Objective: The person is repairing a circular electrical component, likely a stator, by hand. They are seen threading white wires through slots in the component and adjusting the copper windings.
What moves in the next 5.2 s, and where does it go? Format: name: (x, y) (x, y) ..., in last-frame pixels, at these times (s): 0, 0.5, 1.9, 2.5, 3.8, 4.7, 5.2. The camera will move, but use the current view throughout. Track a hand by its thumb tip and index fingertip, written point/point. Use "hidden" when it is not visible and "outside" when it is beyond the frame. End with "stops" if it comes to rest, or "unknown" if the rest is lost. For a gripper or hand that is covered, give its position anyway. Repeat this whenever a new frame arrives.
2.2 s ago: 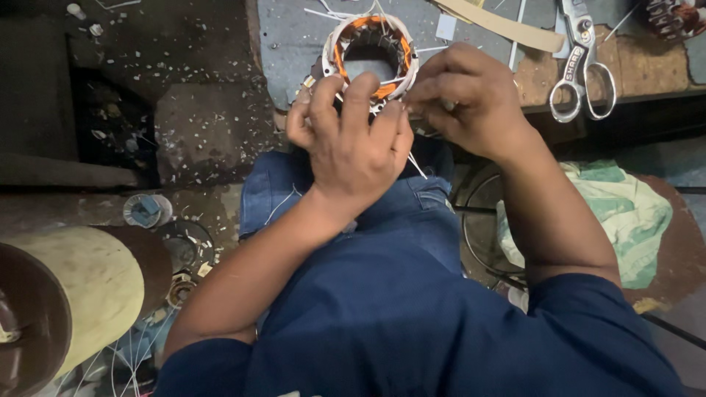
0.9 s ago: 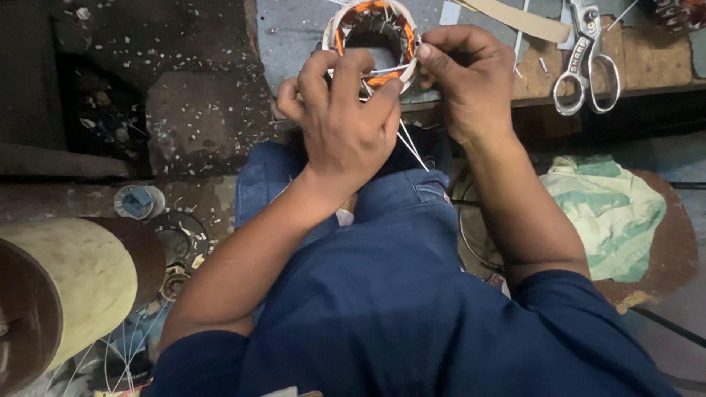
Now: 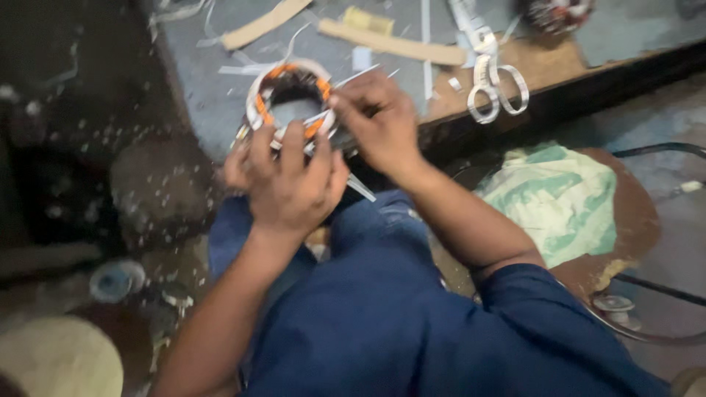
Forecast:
round stator with copper windings and white leads: (292, 106) (231, 12) (231, 12) outside outside (349, 33) (355, 51)
thin dark metal needle tool: hidden (355, 28) (379, 54) stops
left hand: (335, 155)/(322, 137) (185, 82)/outside outside outside outside (360, 69)/(365, 58) (365, 83)/(371, 73)
right hand: (335, 103)/(337, 96) (347, 34)/(345, 15) outside outside outside (376, 67)/(380, 62) (380, 85)/(384, 80)

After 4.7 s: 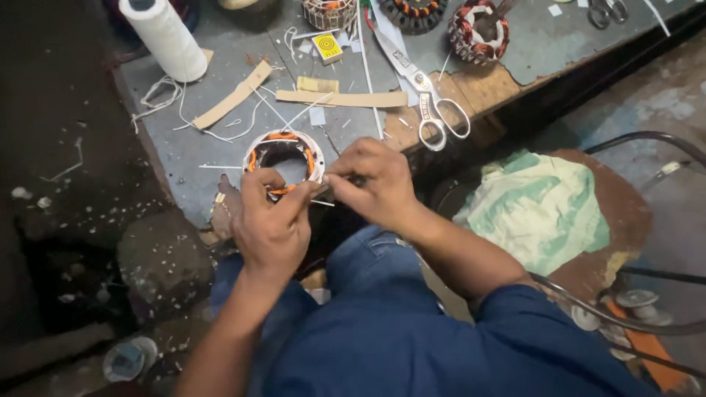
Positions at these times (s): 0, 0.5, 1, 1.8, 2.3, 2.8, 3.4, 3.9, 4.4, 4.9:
round stator with copper windings and white leads: (284, 165) (299, 177) (283, 196) (286, 216) (280, 201) (266, 181) (250, 153) (255, 135) (257, 148) (254, 175)
left hand: (309, 195)/(311, 184) (322, 202)/(324, 193) (306, 226)/(309, 219) (308, 239)/(311, 233) (305, 224)/(307, 217) (298, 207)/(300, 195) (287, 181)/(292, 168) (306, 170)/(301, 164) (314, 184)/(308, 176) (306, 202)/(301, 194)
right hand: (327, 190)/(330, 185) (339, 202)/(342, 197) (329, 229)/(332, 226) (329, 239)/(334, 236) (324, 220)/(329, 217) (320, 202)/(322, 199) (305, 181)/(308, 176) (342, 157)/(339, 152) (331, 166)/(333, 161) (317, 202)/(320, 197)

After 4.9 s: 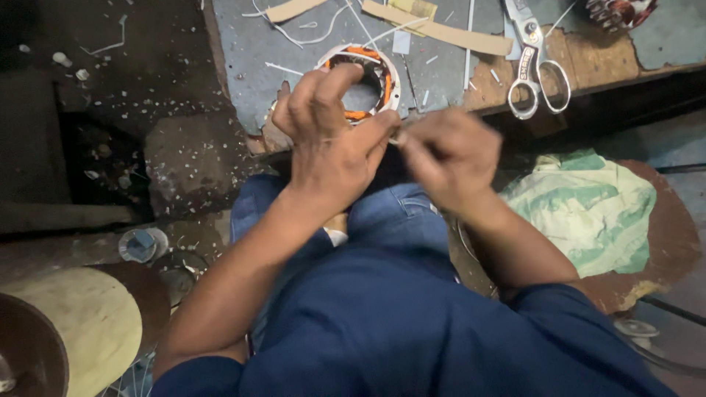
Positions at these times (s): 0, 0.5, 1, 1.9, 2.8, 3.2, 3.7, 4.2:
round stator with copper windings and white leads: (356, 86) (355, 96) (354, 96) (348, 99) (347, 84) (343, 75) (343, 65) (341, 65)
left hand: (389, 132)/(389, 122) (385, 143)/(386, 134) (377, 143)/(384, 134) (369, 140)/(380, 133) (371, 126)/(379, 121) (365, 121)/(380, 116) (367, 113)/(372, 100) (388, 145)/(381, 134)
right hand: (403, 134)/(410, 129) (398, 140)/(401, 139) (404, 140)/(405, 142) (389, 149)/(395, 147) (393, 123)/(395, 122) (388, 122)/(389, 119) (394, 115)/(400, 106) (404, 147)/(405, 134)

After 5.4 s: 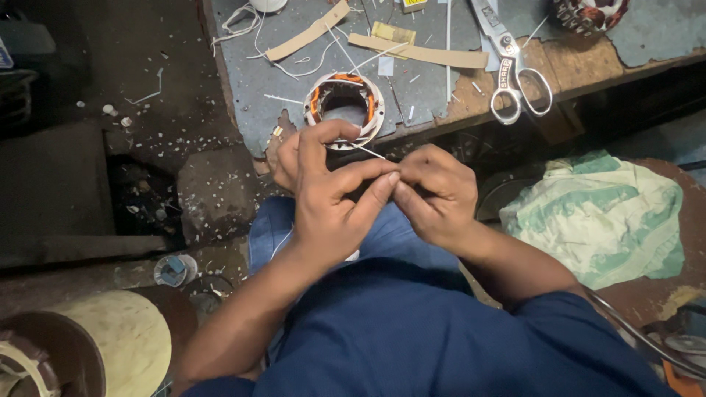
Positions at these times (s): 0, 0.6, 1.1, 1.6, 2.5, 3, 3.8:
left hand: (393, 178)/(389, 166) (397, 179)/(393, 162) (399, 189)/(394, 170) (395, 187)/(388, 172) (383, 188)/(384, 175) (374, 182)/(381, 170) (385, 204)/(371, 202)
right hand: (390, 183)/(393, 174) (406, 173)/(401, 153) (414, 170)/(402, 157) (415, 169)/(403, 162) (409, 175)/(402, 149) (410, 194)/(399, 146) (392, 203)/(385, 196)

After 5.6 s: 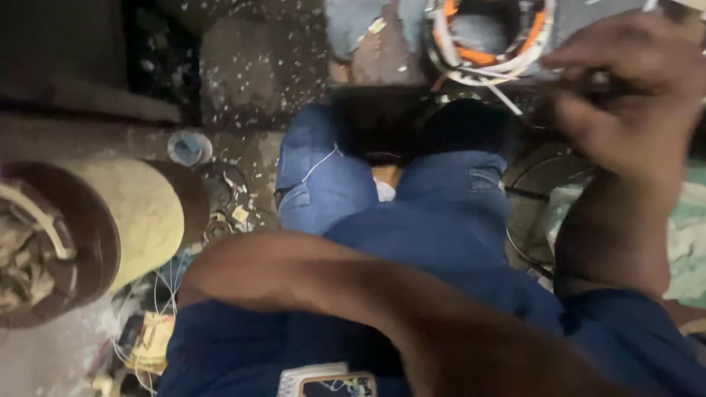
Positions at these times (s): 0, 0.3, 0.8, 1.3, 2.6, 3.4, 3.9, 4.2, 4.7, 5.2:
round stator with copper windings and white leads: (490, 24) (490, 24) (469, 61) (460, 63) outside outside outside outside outside outside
left hand: outside (480, 145)/(489, 133) (468, 111)/(466, 99) (465, 111)/(463, 104) outside (419, 31)/(413, 23) (438, 53)/(429, 40) (455, 60)/(447, 46) (454, 39)/(435, 46) (463, 35)/(442, 40)
right hand: (551, 90)/(553, 66) (502, 106)/(513, 90) (491, 122)/(502, 92) (488, 102)/(492, 97) (512, 5)/outside (487, 14)/outside (491, 22)/(502, 13) (496, 25)/(503, 15) (522, 12)/(524, 2) (538, 24)/(537, 8)

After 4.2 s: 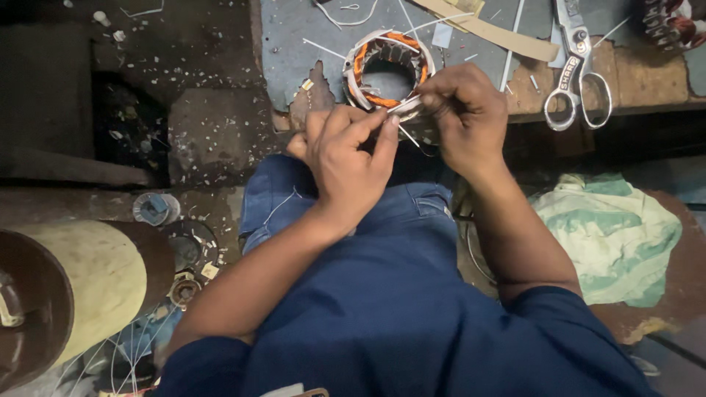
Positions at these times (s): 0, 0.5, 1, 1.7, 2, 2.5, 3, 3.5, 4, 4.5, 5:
round stator with copper windings and white leads: (389, 73) (394, 70) (400, 67) (401, 50) stops
left hand: (396, 122)/(389, 112) (394, 107)/(381, 113) (400, 104)/(386, 108) (409, 137)/(417, 122) (429, 134)/(433, 118) (442, 131)/(443, 114) (429, 120)/(436, 113) (426, 115)/(437, 106) (423, 113)/(437, 100) (421, 115)/(435, 104) (419, 119)/(435, 103)
right hand: (423, 95)/(426, 89) (440, 86)/(439, 81) (452, 94)/(448, 84) (435, 143)/(446, 127) (441, 143)/(449, 131) (456, 135)/(466, 122) (451, 127)/(458, 125) (444, 121)/(452, 122) (443, 115)/(449, 117) (442, 115)/(447, 118) (439, 117)/(442, 120)

